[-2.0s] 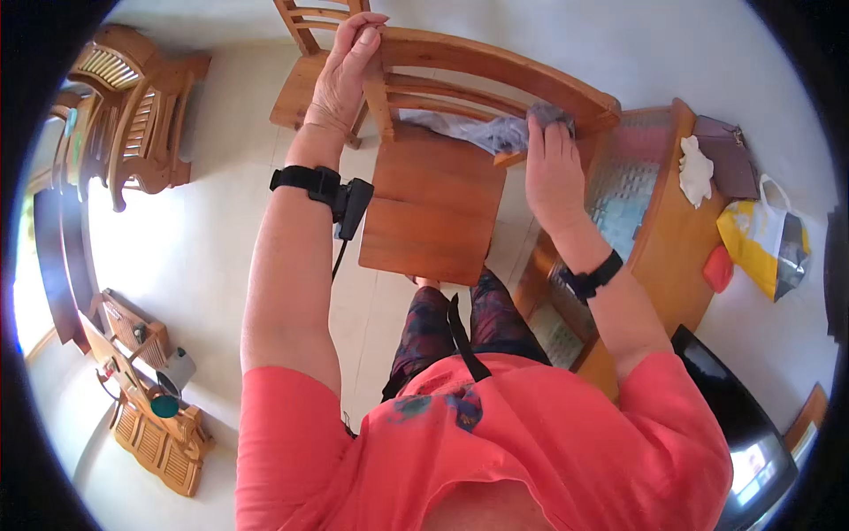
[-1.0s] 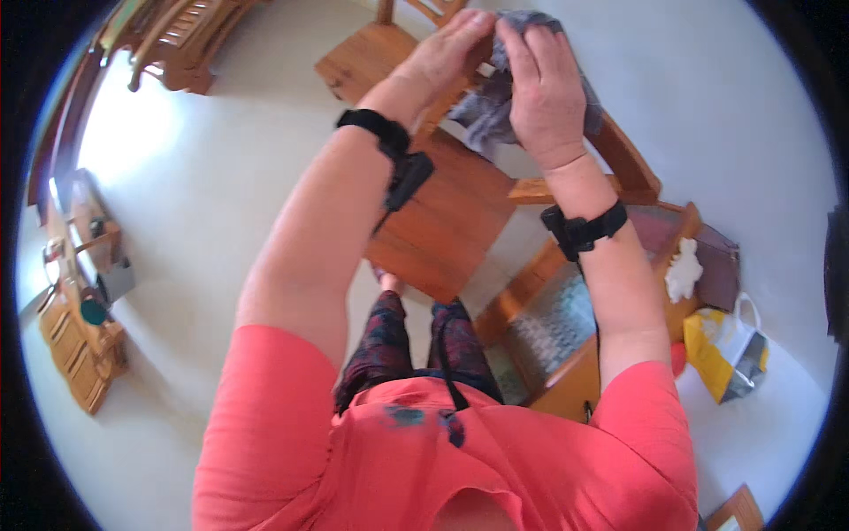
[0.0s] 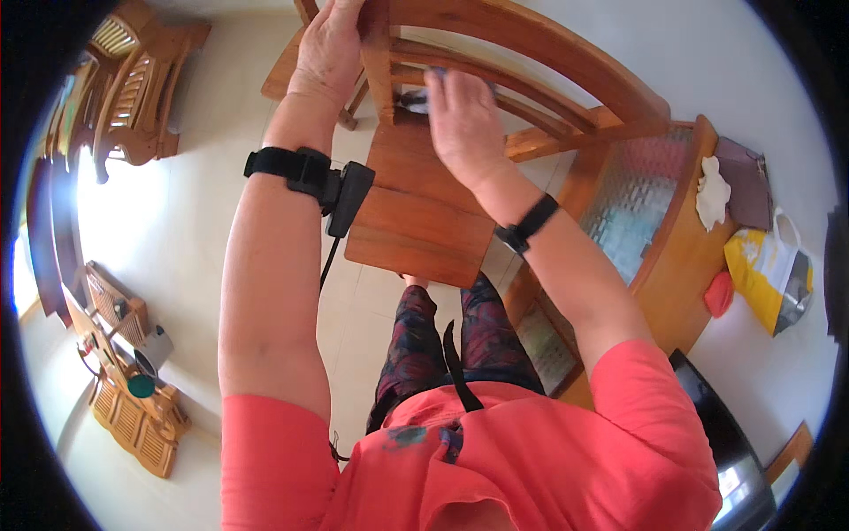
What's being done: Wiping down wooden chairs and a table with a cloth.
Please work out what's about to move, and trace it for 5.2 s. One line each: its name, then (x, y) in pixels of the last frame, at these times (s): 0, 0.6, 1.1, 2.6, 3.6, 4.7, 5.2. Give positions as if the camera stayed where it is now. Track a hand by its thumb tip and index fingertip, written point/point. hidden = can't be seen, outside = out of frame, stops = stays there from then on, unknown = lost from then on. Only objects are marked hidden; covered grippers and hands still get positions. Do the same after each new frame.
grey checked cloth: (422, 98) (496, 231) (422, 193) (461, 229) (458, 217) (411, 223) (417, 229)
left hand: outside (410, 180)/(420, 128) (408, 246)/(400, 233) (368, 215)/(352, 207) (369, 215)/(351, 208) (376, 213)/(356, 204) (375, 201)/(358, 176)
right hand: (443, 105)/(436, 74) (550, 260)/(510, 243) (453, 139)/(447, 118) (499, 190)/(509, 167) (487, 160)/(501, 145) (406, 181)/(393, 158) (420, 189)/(400, 171)

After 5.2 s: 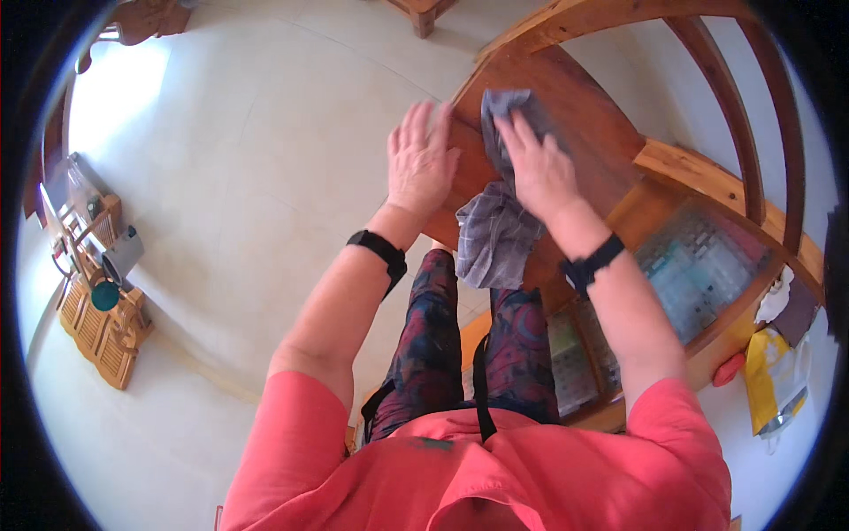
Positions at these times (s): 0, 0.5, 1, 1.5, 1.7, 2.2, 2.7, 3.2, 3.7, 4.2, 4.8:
grey checked cloth: (499, 206) (492, 211) (462, 170) (463, 216) (471, 222) (434, 190) (549, 203) (541, 229) (533, 233) (532, 233) (587, 175)
left hand: (450, 146)/(438, 103) (465, 196)/(477, 153) (425, 228)/(428, 183) (439, 207)/(423, 166) (453, 274)/(450, 236) (434, 255)/(421, 216) (482, 281)/(493, 232) (495, 261)/(503, 251) (479, 244)/(501, 226) (533, 235)/(546, 221) (591, 165)/(607, 143)
right hand: (520, 154)/(501, 118) (507, 180)/(487, 158) (460, 203)/(440, 182) (459, 181)/(426, 156) (489, 242)/(460, 225) (450, 219)/(418, 200) (600, 109)/(595, 74) (578, 186)/(579, 152) (563, 243)/(561, 210) (562, 256)/(571, 233) (607, 184)/(623, 161)

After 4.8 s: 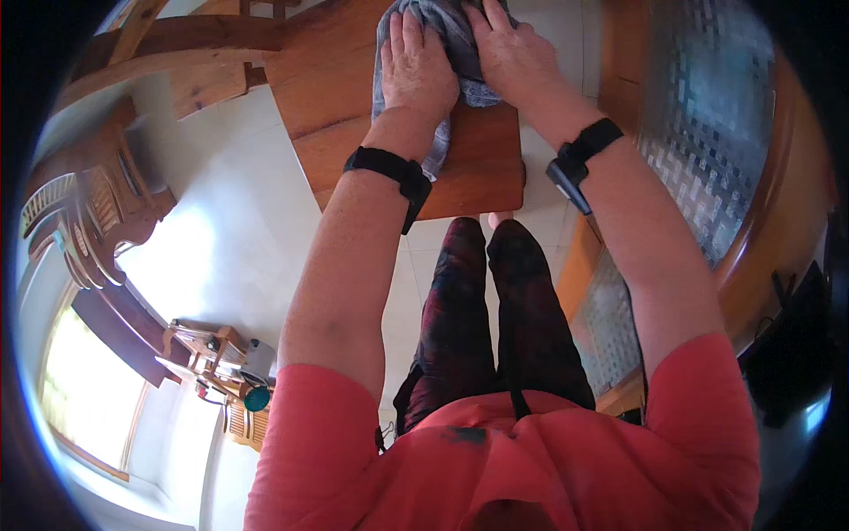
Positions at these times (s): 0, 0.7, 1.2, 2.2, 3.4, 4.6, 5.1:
grey checked cloth: (454, 53) (450, 195) (436, 36) (380, 130) (381, 230) (280, 206) (191, 91)
left hand: (439, 43)/(429, 10) (484, 220)/(491, 197) (429, 52)/(430, 23) (399, 186)/(373, 154) (351, 272)/(365, 263) (237, 237)/(242, 220) (175, 118)/(178, 107)
right hand: (488, 38)/(475, 2) (529, 213)/(525, 181) (478, 38)/(473, 14) (392, 159)/(387, 133) (402, 165)/(416, 144) (351, 162)/(363, 158) (225, 69)/(225, 41)

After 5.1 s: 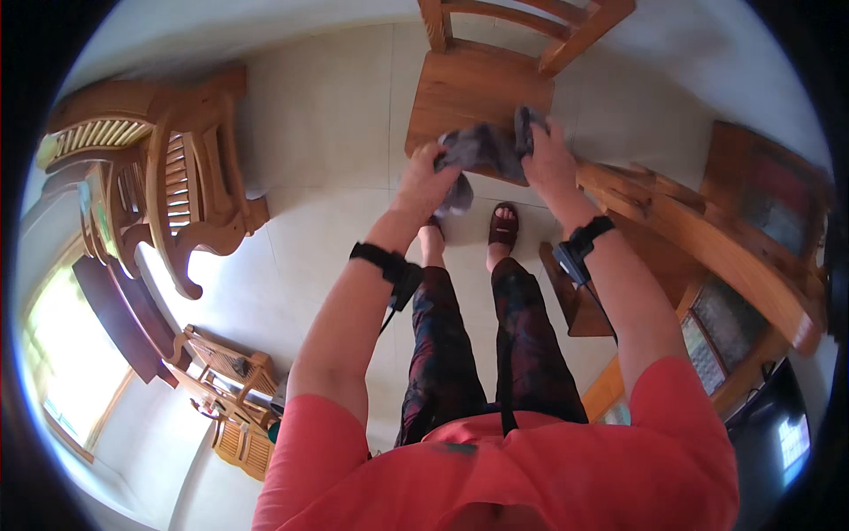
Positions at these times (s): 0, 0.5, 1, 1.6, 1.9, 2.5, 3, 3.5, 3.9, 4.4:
grey checked cloth: (483, 149) (477, 108) (479, 118) (487, 115) (485, 114) (453, 108) (482, 110) (476, 136) (470, 116) (468, 133)
left hand: (461, 169)/(451, 151) (468, 167)/(466, 117) (467, 172)/(466, 119) (469, 173)/(469, 118) (475, 177)/(476, 119) (463, 178)/(458, 134) (466, 173)/(463, 122) (468, 175)/(461, 131) (475, 174)/(468, 129) (460, 192)/(466, 156)
right hand: (536, 159)/(541, 127) (522, 115)/(531, 82) (521, 130)/(540, 102) (537, 122)/(549, 85) (532, 116)/(548, 83) (480, 107)/(462, 82) (527, 105)/(525, 73) (512, 171)/(513, 143) (506, 117)/(504, 92) (487, 99)/(477, 74)

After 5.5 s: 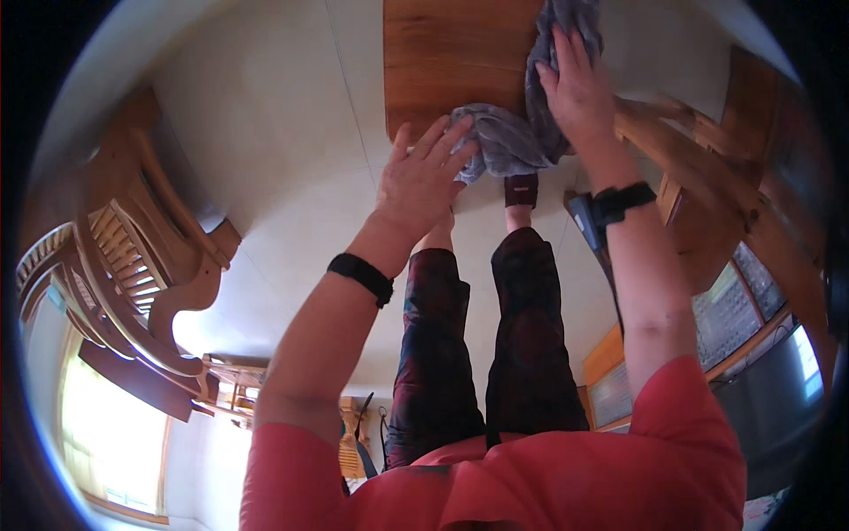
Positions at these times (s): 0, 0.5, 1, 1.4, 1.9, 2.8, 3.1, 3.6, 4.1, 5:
grey checked cloth: (517, 130) (421, 120) (542, 165) (697, 150) outside (278, 279) (256, 355) (361, 469) (404, 463) (268, 494)
small wooden chair: (471, 56) (471, 56) (471, 56) (471, 56) outside (285, 20) (486, 3) (475, 35) (436, 103) (233, 339)
left hand: (454, 187)/(470, 151) (415, 189)/(401, 139) (509, 189)/(512, 183) (508, 1)/outside unknown
right hand: (542, 72)/(554, 35) (445, 161)/(432, 126) (552, 175)/(558, 145) (762, 162)/(743, 110) unknown

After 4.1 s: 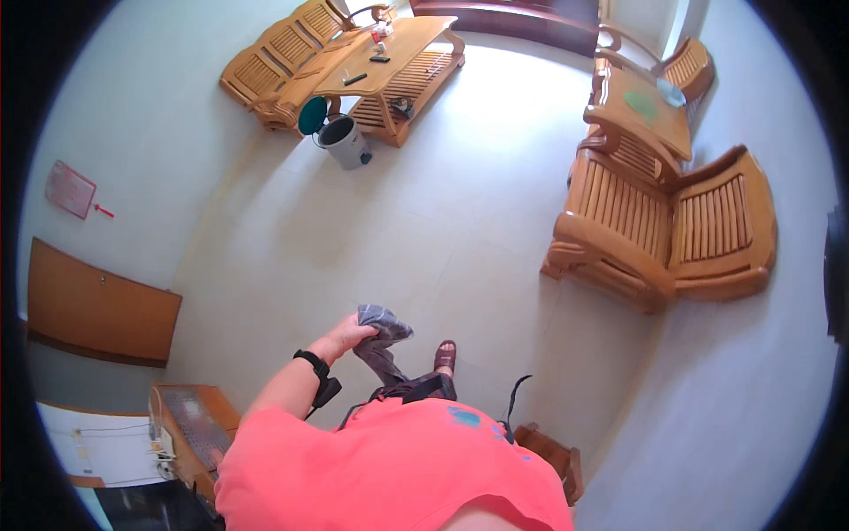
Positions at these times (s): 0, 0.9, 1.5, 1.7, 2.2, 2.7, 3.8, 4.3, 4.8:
grey checked cloth: (379, 335) (482, 193) (589, 138) (588, 145) (613, 154) (691, 156) (655, 249) (644, 235) (650, 235)
small wooden chair: (550, 458) (592, 421) (616, 412) (602, 404) (550, 433) (539, 436) (561, 406) (541, 314) (483, 284)
left hand: (377, 330)/(384, 318) (466, 177)/(469, 176) (585, 126)/(573, 139) (591, 130)/(577, 143) (615, 147)/(604, 154) (690, 153)/(683, 156) (636, 220)/(657, 243) (636, 217)/(658, 245) (641, 209)/(661, 240)
right hand: (563, 503)/(565, 505) (598, 468)/(602, 466) (615, 472)/(619, 470) (604, 469)/(606, 467) (538, 502)/(534, 513) (516, 508)/(510, 517) (529, 472)/(523, 479) (479, 320)/(482, 334) (418, 259)/(420, 275)

